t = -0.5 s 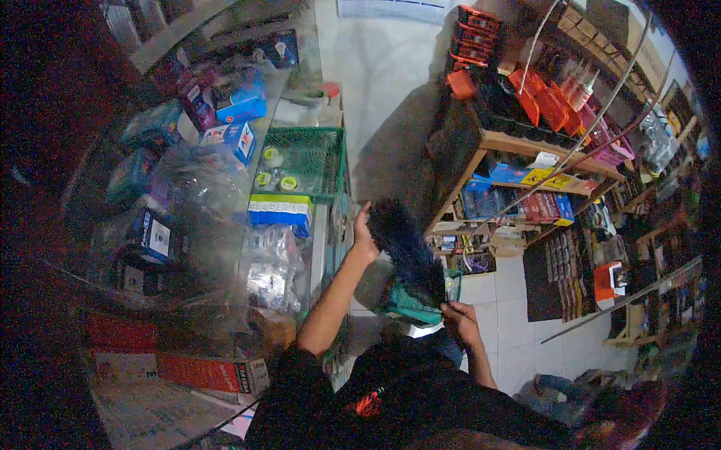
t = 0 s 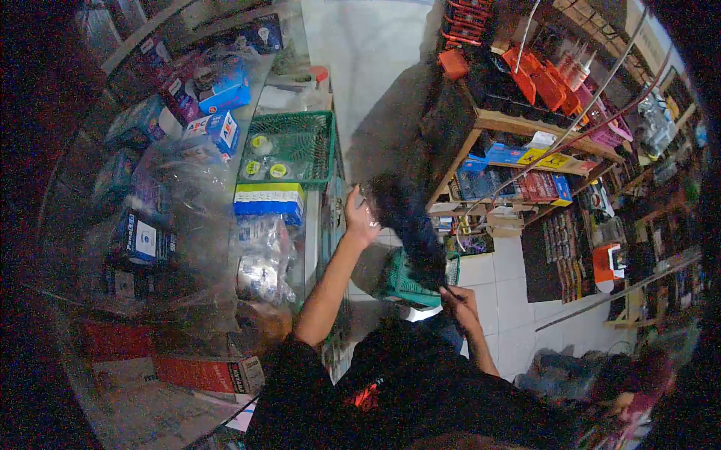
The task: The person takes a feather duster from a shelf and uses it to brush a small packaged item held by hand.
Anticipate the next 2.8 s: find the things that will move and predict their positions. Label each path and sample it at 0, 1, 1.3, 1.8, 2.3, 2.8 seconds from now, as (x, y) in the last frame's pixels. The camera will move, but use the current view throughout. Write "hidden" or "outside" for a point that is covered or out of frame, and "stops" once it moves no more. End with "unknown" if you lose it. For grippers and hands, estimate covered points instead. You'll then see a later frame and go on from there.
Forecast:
dark feather duster: (410, 234) (412, 230) (409, 228) (395, 240) (402, 235) (415, 229)
small clear plastic packaged item: (367, 210) (367, 208) (366, 208) (376, 190) (370, 195) (371, 202)

